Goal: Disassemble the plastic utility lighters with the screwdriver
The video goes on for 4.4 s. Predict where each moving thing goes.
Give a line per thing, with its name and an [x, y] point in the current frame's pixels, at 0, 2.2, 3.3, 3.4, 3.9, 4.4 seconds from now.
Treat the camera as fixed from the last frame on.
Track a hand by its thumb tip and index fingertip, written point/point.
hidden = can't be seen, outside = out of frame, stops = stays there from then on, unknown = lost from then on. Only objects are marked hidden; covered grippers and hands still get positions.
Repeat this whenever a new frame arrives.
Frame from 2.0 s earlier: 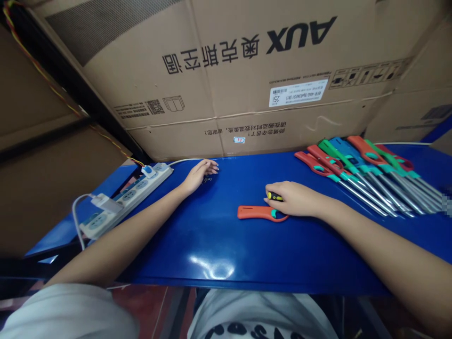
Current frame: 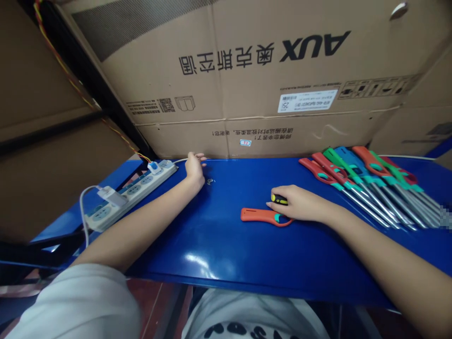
black and yellow screwdriver: [280, 200] hidden [436, 189] stops
orange-red utility lighter: [271, 217] [275, 217] [255, 224] [256, 226] [244, 221] [258, 214]
left hand: [195, 150]/[206, 155] [259, 219]/[266, 211] [258, 236]/[254, 235] [256, 238]/[251, 238] [236, 232]/[246, 221] [252, 223]/[261, 210]
right hand: [269, 203]/[282, 206] [402, 170]/[415, 166] [260, 230]/[264, 233] [264, 232]/[269, 236] [296, 219]/[310, 225] [327, 186]/[332, 187]

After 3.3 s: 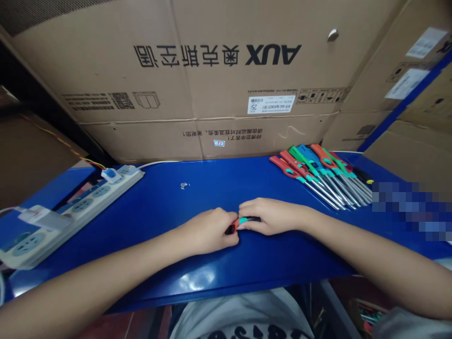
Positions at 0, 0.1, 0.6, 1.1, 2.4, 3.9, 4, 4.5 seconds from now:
orange-red utility lighter: [233, 225] [234, 227] [222, 224] [235, 215] [243, 263] stops
red utility lighter: [287, 169] [287, 169] [287, 169] [282, 171] [213, 211] [228, 209] [230, 209] [238, 208]
left hand: [236, 237]/[233, 236] [234, 240]/[230, 241] [214, 238]/[224, 224] [230, 225]/[238, 210] [223, 222]/[217, 223] [236, 220]/[233, 221] [236, 221]/[234, 221] [256, 220]/[245, 205]
right hand: [238, 231]/[242, 233] [242, 233]/[247, 235] [270, 215]/[281, 219] [293, 181]/[297, 182] [272, 203]/[270, 204] [267, 181]/[266, 184] [269, 184]/[268, 186] [265, 188]/[267, 191]

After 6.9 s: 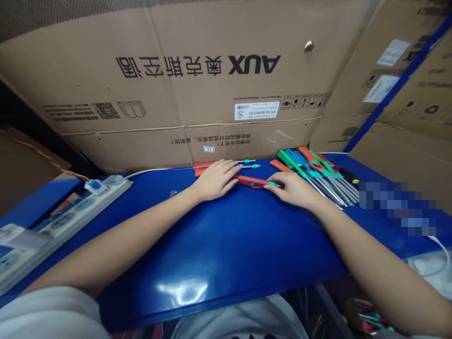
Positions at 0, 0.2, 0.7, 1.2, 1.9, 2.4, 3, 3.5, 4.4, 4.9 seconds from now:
red utility lighter: [254, 183] [248, 199] [240, 218] [238, 234] [211, 226] [211, 223] [213, 225] [208, 226] [211, 229] [212, 218]
left hand: [238, 181]/[242, 167] [247, 200]/[243, 197] [233, 223]/[234, 219] [230, 243]/[231, 240] [215, 233]/[207, 234] [226, 228]/[210, 232] [216, 228]/[210, 233] [212, 229]/[211, 229] [219, 237]/[224, 230] [217, 223]/[224, 221]
right hand: [264, 186]/[264, 186] [250, 202]/[252, 202] [244, 221]/[246, 220] [247, 240]/[248, 237] [272, 212]/[267, 214] [266, 210]/[261, 210] [263, 208]/[265, 217] [270, 216]/[264, 215] [270, 211]/[263, 211] [264, 209]/[259, 209]

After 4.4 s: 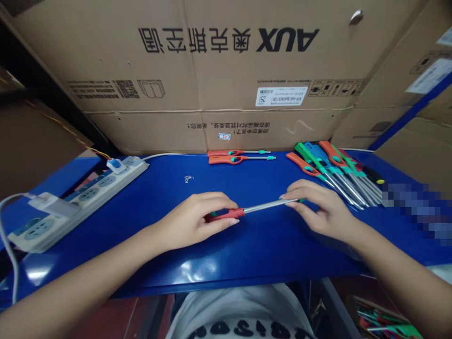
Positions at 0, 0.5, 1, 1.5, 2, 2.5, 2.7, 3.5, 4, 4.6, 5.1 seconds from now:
red utility lighter: [229, 215] [229, 204] [230, 180] [231, 168] stops
orange utility lighter: [306, 167] [306, 167] [298, 160] [311, 143] [283, 160] [245, 194] [246, 215] [235, 191] [233, 175] stops
green utility lighter: [312, 159] [312, 159] [312, 159] [312, 159] [312, 159] [312, 159] [312, 159] [312, 159] [308, 164] [274, 193] [237, 219]
left hand: [237, 223]/[240, 217] [234, 209]/[239, 208] [242, 187]/[234, 186] [238, 171]/[239, 166] [243, 170]/[243, 166] [258, 202]/[260, 190] [253, 220]/[252, 213] [230, 196]/[239, 189] [230, 180]/[237, 173] [258, 200]/[264, 189] [243, 231]/[230, 236]
right hand: [289, 203]/[282, 202] [283, 200]/[277, 199] [295, 168]/[299, 164] [312, 154]/[309, 153] [288, 169]/[288, 166] [261, 198]/[261, 195] [255, 219]/[262, 217] [290, 178]/[290, 182] [311, 176]/[316, 175] [270, 199]/[269, 196] [278, 224]/[279, 226]

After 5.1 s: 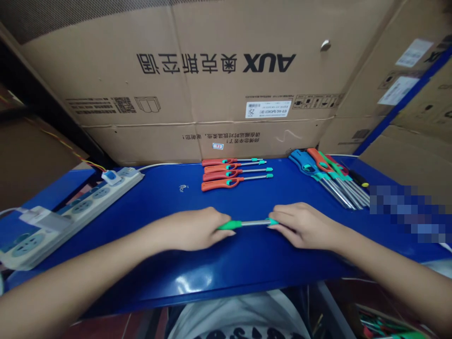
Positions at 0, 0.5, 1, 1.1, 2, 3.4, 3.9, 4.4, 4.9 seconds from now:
green utility lighter: [226, 225] [226, 222] [237, 201] [234, 199] [224, 190] stops
blue utility lighter: [305, 164] [305, 164] [305, 164] [303, 163] [257, 204] [233, 202] [223, 160] stops
blue utility lighter: hidden hidden hidden hidden [304, 166] [304, 166] [304, 166] [295, 169] [257, 226]
left hand: [236, 238]/[224, 243] [241, 234]/[225, 238] [234, 209]/[238, 200] [231, 206]/[235, 197] [250, 220]/[255, 194] [226, 211]/[236, 197] [220, 167]/[220, 159] [220, 163]/[225, 155] [252, 237]/[247, 232]
right hand: [270, 230]/[271, 231] [268, 223]/[270, 230] [289, 180]/[290, 180] [306, 175]/[311, 170] [265, 212]/[268, 210] [285, 197]/[286, 205] [302, 173]/[312, 170] [307, 177]/[308, 172] [258, 232]/[261, 232]

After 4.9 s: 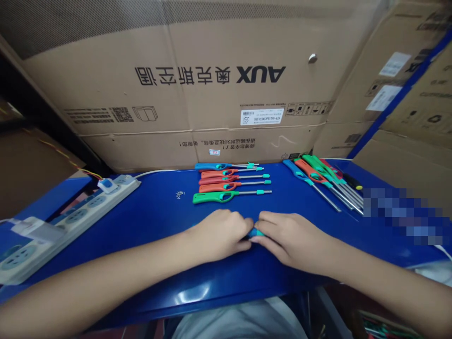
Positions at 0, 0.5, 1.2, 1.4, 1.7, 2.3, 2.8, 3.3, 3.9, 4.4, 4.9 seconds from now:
blue utility lighter: [251, 233] [244, 268] [222, 215] [228, 211] [222, 181] [223, 170] [218, 173] [218, 173] [218, 173] [218, 173] hidden
blue utility lighter: [299, 172] [299, 172] [299, 172] [299, 172] [299, 172] [300, 174] [259, 221] [214, 261] [229, 213] [219, 179] [222, 174]
left hand: [249, 244]/[244, 238] [240, 282]/[229, 287] [221, 224]/[230, 211] [227, 221]/[237, 207] [227, 193]/[232, 180] [231, 172]/[231, 163] [261, 232]/[254, 224] [219, 291]/[212, 295] [224, 226]/[235, 213] [216, 185]/[221, 175] [227, 185]/[229, 172]
right hand: [255, 238]/[257, 238] [253, 275]/[265, 270] [280, 218]/[282, 222] [276, 220]/[281, 226] [281, 187]/[280, 176] [312, 189]/[313, 188] [266, 227]/[270, 229] [273, 269]/[276, 274] [274, 214]/[273, 217] [324, 183]/[328, 187] unknown

